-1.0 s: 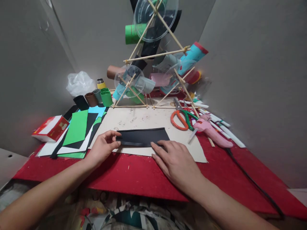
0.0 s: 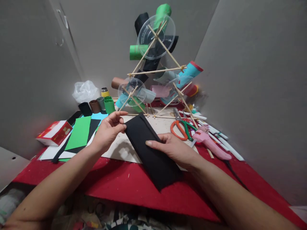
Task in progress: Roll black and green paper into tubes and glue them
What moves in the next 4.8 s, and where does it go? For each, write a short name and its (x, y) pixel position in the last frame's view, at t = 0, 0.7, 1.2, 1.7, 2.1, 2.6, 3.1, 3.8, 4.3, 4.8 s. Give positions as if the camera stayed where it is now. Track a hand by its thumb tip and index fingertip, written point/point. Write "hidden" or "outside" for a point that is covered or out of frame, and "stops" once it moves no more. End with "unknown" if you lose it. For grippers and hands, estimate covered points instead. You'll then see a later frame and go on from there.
black paper strip with folded edges: (151, 152) (148, 152) (147, 169) (144, 179) (151, 171) (164, 160) (171, 125) (140, 133) (143, 150) (141, 137)
left hand: (129, 126)/(128, 115) (142, 139)/(135, 151) (147, 157)/(140, 169) (150, 157)/(138, 168) (148, 158)/(138, 169) (146, 159)/(135, 170) (137, 138)/(140, 142) (124, 123)/(123, 129) (131, 130)/(130, 137) (132, 132)/(130, 125)
right hand: (145, 143)/(144, 147) (152, 133)/(149, 140) (171, 118)/(165, 118) (152, 150)/(154, 154) (159, 144)/(161, 145) (173, 132)/(174, 134) (195, 111)/(194, 114) (163, 135)/(164, 146) (157, 149)/(147, 144) (149, 146)/(146, 149)

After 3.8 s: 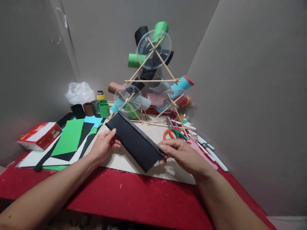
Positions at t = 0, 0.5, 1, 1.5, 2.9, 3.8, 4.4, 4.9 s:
black paper strip with folded edges: (135, 141) (137, 160) (136, 146) (139, 144) (133, 157) (135, 154) (139, 166) (140, 166)
left hand: (119, 129)/(118, 136) (126, 138)/(124, 145) (127, 139)/(125, 131) (130, 146)/(128, 147) (127, 144)/(123, 150) (129, 147)/(132, 144) (128, 158)/(139, 153) (128, 159)/(138, 157)
right hand: (158, 145)/(158, 156) (151, 159)/(142, 154) (144, 155)/(140, 158) (144, 150)/(147, 157) (140, 161)/(145, 167) (142, 153)/(145, 159) (144, 153)/(150, 162) (145, 150)/(150, 161)

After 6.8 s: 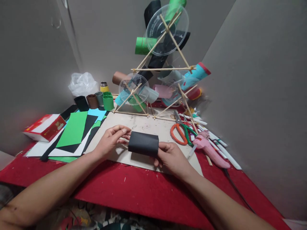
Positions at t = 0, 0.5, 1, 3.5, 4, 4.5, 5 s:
black paper strip with folded edges: (143, 144) (144, 149) (142, 151) (124, 130) (138, 145) (141, 170) (140, 184)
left hand: (129, 130)/(131, 131) (139, 143)/(144, 150) (139, 142)/(144, 149) (113, 132)/(119, 124) (128, 151)/(133, 138) (122, 174)/(127, 153) (127, 184)/(128, 169)
right hand: (148, 146)/(152, 158) (151, 145)/(155, 157) (152, 148)/(156, 160) (116, 210)/(115, 191) (124, 164)/(122, 166) (146, 177)/(152, 202) (148, 192)/(163, 216)

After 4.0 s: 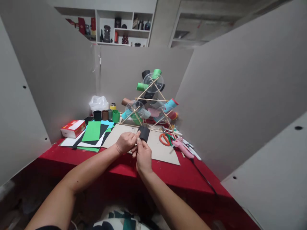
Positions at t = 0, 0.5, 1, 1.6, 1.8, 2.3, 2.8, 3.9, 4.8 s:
black paper strip with folded edges: (143, 134) (146, 141) (145, 147) (143, 141) (144, 142) (144, 144) (144, 144) (140, 136) (138, 137)
left hand: (137, 140)/(140, 132) (137, 142)/(139, 134) (141, 142)/(138, 144) (143, 139)/(141, 143) (142, 140)/(141, 144) (143, 140)/(141, 145) (143, 141)/(141, 146) (138, 136)/(139, 144) (136, 136)/(136, 141)
right hand: (138, 138)/(135, 144) (148, 143)/(151, 158) (149, 147)/(157, 162) (147, 142)/(150, 148) (146, 142)/(150, 149) (146, 143)/(150, 150) (145, 144)/(150, 151) (143, 135)/(143, 138) (142, 137)/(144, 141)

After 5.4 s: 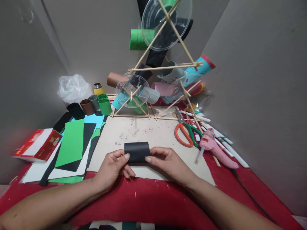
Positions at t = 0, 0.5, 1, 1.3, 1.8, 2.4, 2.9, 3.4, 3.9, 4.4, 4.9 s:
black paper strip with folded edges: (137, 152) (141, 155) (143, 157) (143, 157) (144, 160) (141, 160) (139, 159) (135, 151) (142, 164) (142, 163) (140, 155)
left hand: (132, 154)/(133, 160) (136, 156)/(136, 160) (137, 161)/(138, 157) (139, 167)/(137, 152) (137, 170)/(140, 154) (133, 166)/(136, 172) (132, 159)/(131, 164) (123, 154)/(123, 150) (129, 158)/(131, 164) (130, 160)/(132, 164) (128, 154)/(127, 156)
right hand: (146, 159)/(146, 160) (149, 158)/(154, 167) (152, 155)/(158, 165) (152, 155)/(156, 161) (153, 157)/(154, 156) (153, 160)/(158, 169) (153, 159)/(158, 176) (175, 152)/(162, 157) (158, 164)/(150, 162) (157, 162)/(144, 154) (162, 153)/(151, 146)

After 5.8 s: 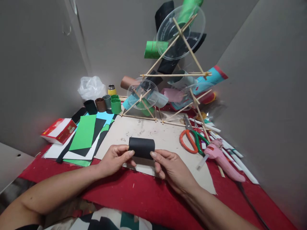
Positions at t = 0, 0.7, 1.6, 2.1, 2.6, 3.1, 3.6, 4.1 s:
black paper strip with folded edges: (142, 148) (145, 147) (141, 151) (141, 148) (141, 149) (140, 147) (135, 148) (142, 155)
left hand: (135, 153)/(137, 157) (130, 149)/(133, 145) (132, 155)/(131, 162) (134, 150)/(132, 156) (135, 150)/(135, 154) (132, 146)/(130, 150) (124, 143)/(126, 145) (134, 149)/(132, 153)
right hand: (151, 152)/(151, 158) (157, 150)/(162, 157) (150, 154)/(155, 162) (150, 153)/(148, 156) (149, 153)/(148, 160) (152, 156)/(145, 154) (168, 153)/(156, 148) (155, 155)/(146, 148)

